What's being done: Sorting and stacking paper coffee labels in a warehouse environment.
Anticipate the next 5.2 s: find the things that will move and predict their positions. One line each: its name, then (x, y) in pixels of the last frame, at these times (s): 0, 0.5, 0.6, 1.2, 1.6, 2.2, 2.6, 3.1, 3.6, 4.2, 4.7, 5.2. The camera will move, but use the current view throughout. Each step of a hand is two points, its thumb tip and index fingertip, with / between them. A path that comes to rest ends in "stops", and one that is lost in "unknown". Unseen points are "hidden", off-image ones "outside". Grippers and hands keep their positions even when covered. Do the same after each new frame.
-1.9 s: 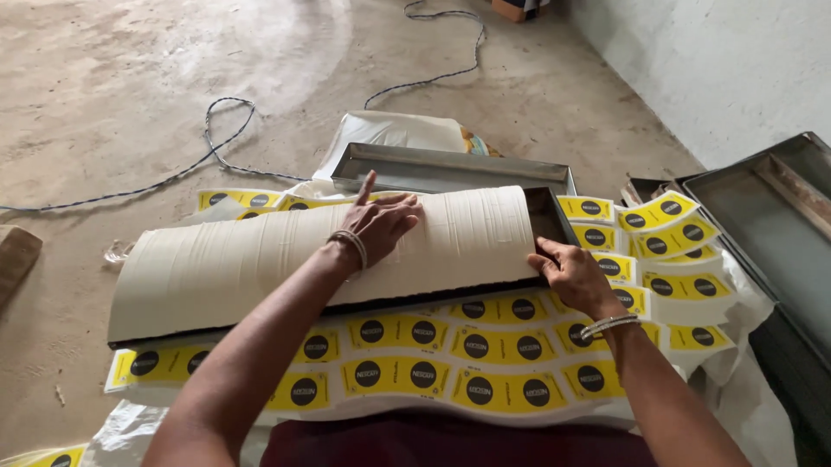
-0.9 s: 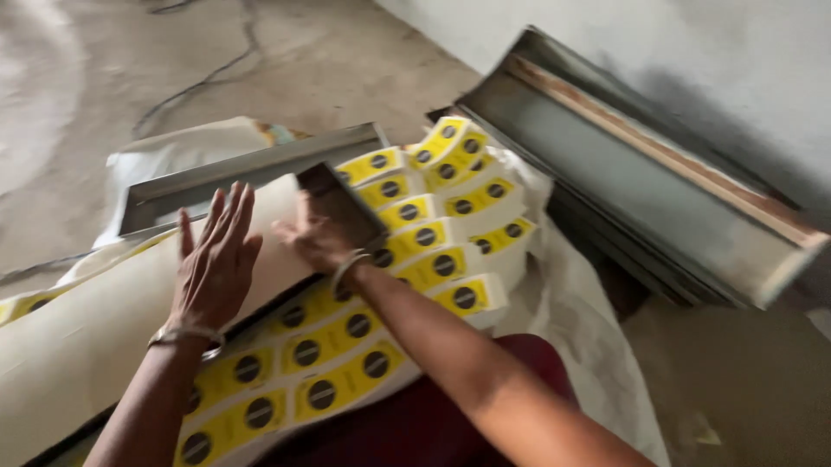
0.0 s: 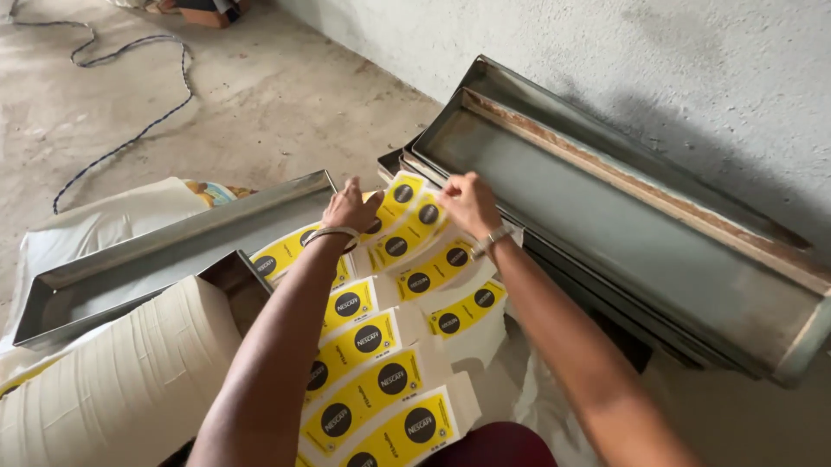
thick stack of yellow Nescafe labels: (403, 221) (412, 219) (409, 220) (387, 203) (383, 212) (353, 153) (422, 144) (445, 244) (439, 243) (444, 245) (415, 363) outside
left hand: (382, 194)/(352, 174) (417, 230)/(388, 185) (411, 199)/(387, 208) (380, 160)/(377, 180) (363, 179)/(366, 178) (351, 219)/(342, 207) (378, 213)/(365, 184) (388, 193)/(361, 195) (391, 181)/(375, 194) (332, 143)/(328, 149) (349, 394)/(374, 348) outside
right hand: (436, 197)/(447, 195) (435, 217)/(455, 201) (436, 214)/(451, 201) (400, 186)/(404, 171) (386, 201)/(389, 189) (358, 124)/(357, 108) (428, 117)/(437, 108) (453, 212)/(454, 205) (449, 220)/(445, 211) (453, 222)/(448, 212) (472, 293)/(443, 279) outside

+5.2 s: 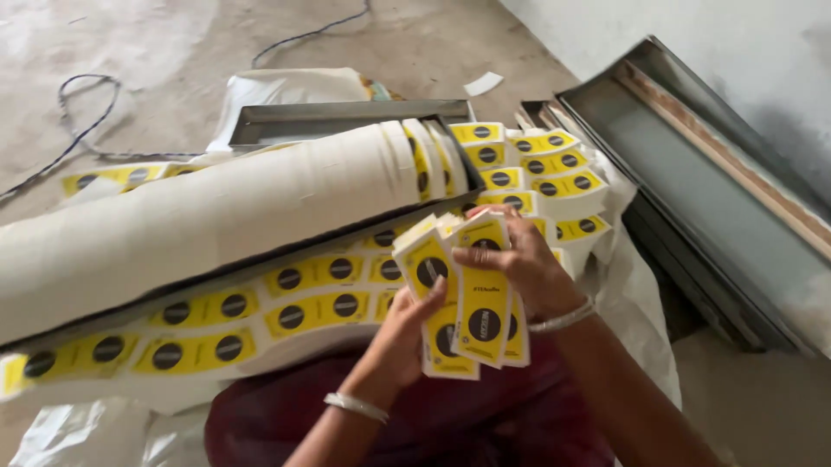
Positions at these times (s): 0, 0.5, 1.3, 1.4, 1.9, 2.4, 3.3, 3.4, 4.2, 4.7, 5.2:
thick stack of yellow Nescafe labels: (462, 293) (404, 333) (366, 339) (380, 322) (395, 270) (399, 249) (417, 266) (412, 248) (398, 267) (405, 271) (402, 274)
left hand: (442, 284)/(463, 281) (363, 329)/(393, 323) (320, 335)/(358, 299) (312, 327)/(344, 287) (314, 282)/(337, 253) (363, 276)/(309, 227) (387, 287)/(389, 213) (390, 281)/(381, 211) (391, 296)/(335, 225) (395, 310)/(325, 224) (334, 289)/(310, 249)
right hand: (460, 252)/(468, 219) (415, 309)/(421, 294) (349, 345)/(358, 273) (364, 330)/(367, 275) (416, 289)/(371, 236) (429, 247)/(405, 226) (425, 287)/(417, 216) (444, 270)/(415, 227) (448, 269)/(421, 236) (416, 300)/(408, 251) (434, 296)/(399, 245)

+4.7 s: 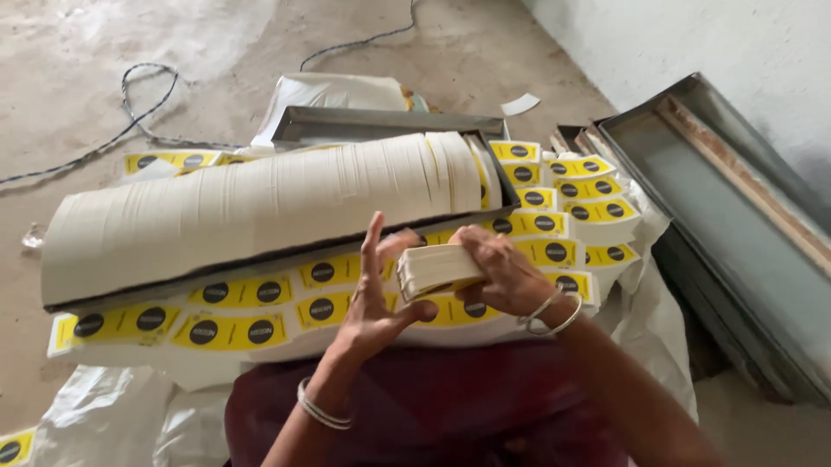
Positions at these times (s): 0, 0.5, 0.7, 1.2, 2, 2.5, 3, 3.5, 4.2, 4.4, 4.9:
thick stack of yellow Nescafe labels: (444, 269) (437, 273) (433, 274) (432, 275) (474, 258) (477, 259) (532, 148) (492, 142) (488, 158) stops
left hand: (436, 302)/(377, 216) (383, 277)/(357, 238) (356, 292)/(356, 258) (429, 305)/(385, 233) (501, 179)/(526, 185) (472, 175)/(485, 178) (491, 193)/(487, 186) (478, 205)/(490, 181) (466, 117)/(462, 121) (466, 123)/(457, 120) (466, 116)/(465, 110)
right hand: (453, 297)/(449, 249) (467, 296)/(437, 244) (467, 296)/(432, 243) (459, 284)/(440, 252) (511, 271)/(492, 236) (496, 277)/(493, 242) (532, 148)/(556, 139) (482, 159)/(514, 135) (504, 191)/(507, 178) (497, 189)/(502, 172) (484, 205)/(507, 157)

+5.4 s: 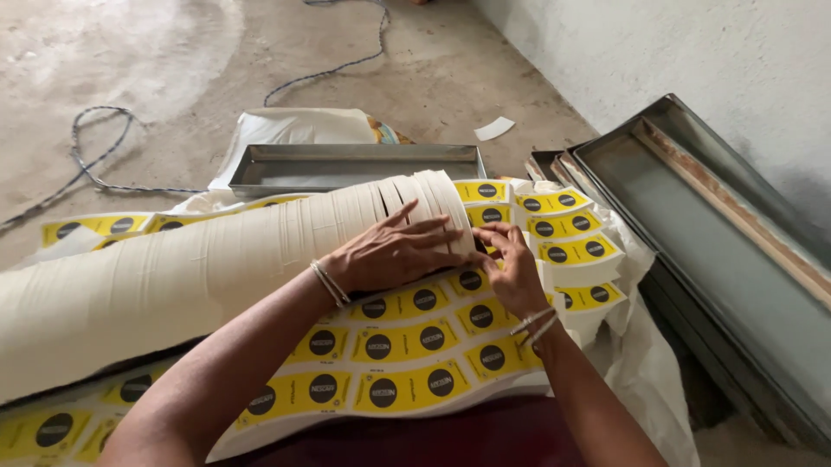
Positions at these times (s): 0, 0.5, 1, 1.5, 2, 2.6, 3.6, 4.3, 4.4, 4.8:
left hand: (438, 274)/(469, 258) (420, 300)/(442, 267) (436, 295)/(456, 249) (431, 268)/(427, 217) (416, 187)/(415, 163) (419, 171)/(410, 168) (461, 273)/(486, 245) (545, 299)/(568, 261) (572, 272)/(584, 251) (602, 215)/(617, 213)
right hand: (473, 257)/(473, 230) (462, 263)/(465, 231) (466, 265)/(469, 238) (463, 253)/(468, 219) (461, 208)/(456, 197) (454, 208)/(454, 193) (484, 241)/(473, 225) (625, 280)/(630, 272) (601, 254)/(610, 255) (596, 244)/(613, 241)

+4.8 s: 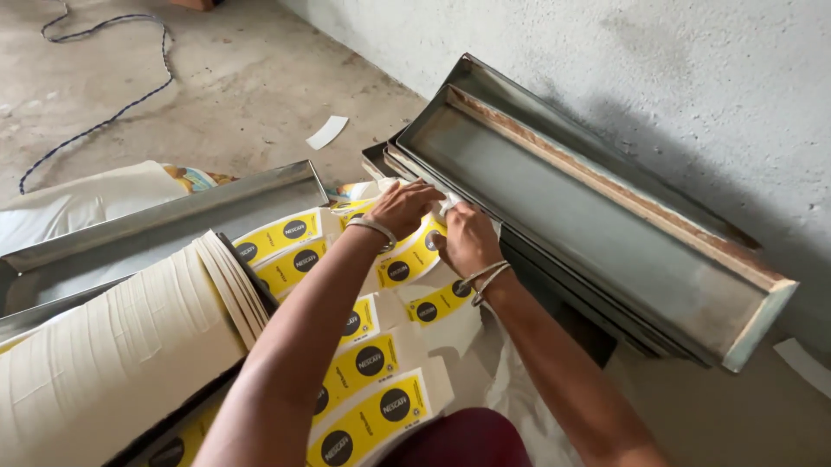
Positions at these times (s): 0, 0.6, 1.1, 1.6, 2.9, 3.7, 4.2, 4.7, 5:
thin stack of yellow Nescafe labels: (415, 254) (418, 260) (414, 253) (499, 299) (246, 370) (265, 387) (337, 346) (297, 236) (294, 237)
left hand: (429, 201)/(443, 193) (431, 215)/(435, 209) (424, 215)/(428, 195) (411, 264)/(439, 251) outside outside (296, 265)/(297, 220) (291, 254)/(263, 265) (239, 269)/(232, 282)
right hand: (433, 233)/(449, 223) (427, 238)/(446, 240) (426, 243)/(441, 231) (521, 300)/(525, 292) (217, 431)/(181, 420) (274, 396)/(254, 376) (372, 356)/(349, 330) (285, 223)/(302, 220) (279, 229)/(299, 215)

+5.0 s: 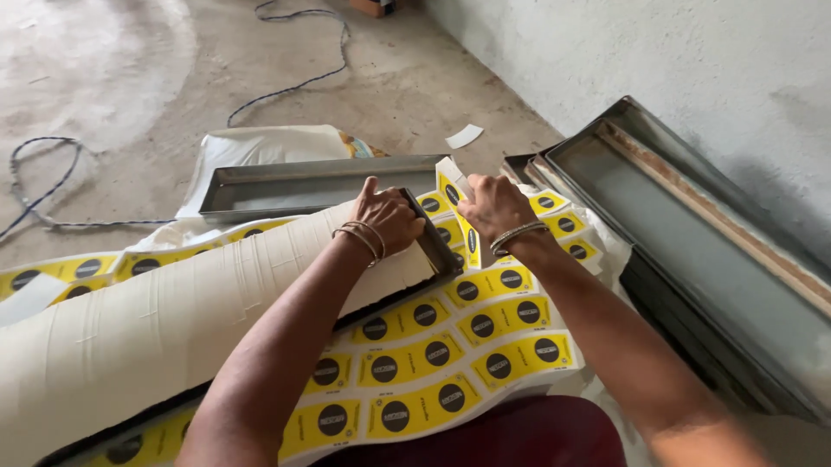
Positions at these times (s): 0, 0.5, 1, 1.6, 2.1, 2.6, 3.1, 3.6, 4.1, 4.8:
thin stack of yellow Nescafe labels: (462, 211) (407, 212) (398, 215) (409, 229) (412, 227) (406, 235) hidden hidden hidden hidden
left hand: (416, 225)/(403, 235) (391, 213)/(396, 212) (366, 168)/(364, 169) (388, 189)/(378, 189) (393, 176)/(382, 180) (393, 187)/(379, 183) (439, 279)/(426, 223) (407, 288)/(402, 237) (253, 296)/(204, 265) (100, 333)/(32, 314)
right hand: (460, 200)/(475, 193) (403, 214)/(416, 205) (392, 221)/(401, 225) (393, 222)/(404, 222) (416, 238)/(421, 238) (419, 250)/(421, 229) (418, 271)/(428, 231) (428, 285)/(423, 266) (372, 250)/(374, 206) (317, 254)/(322, 219)

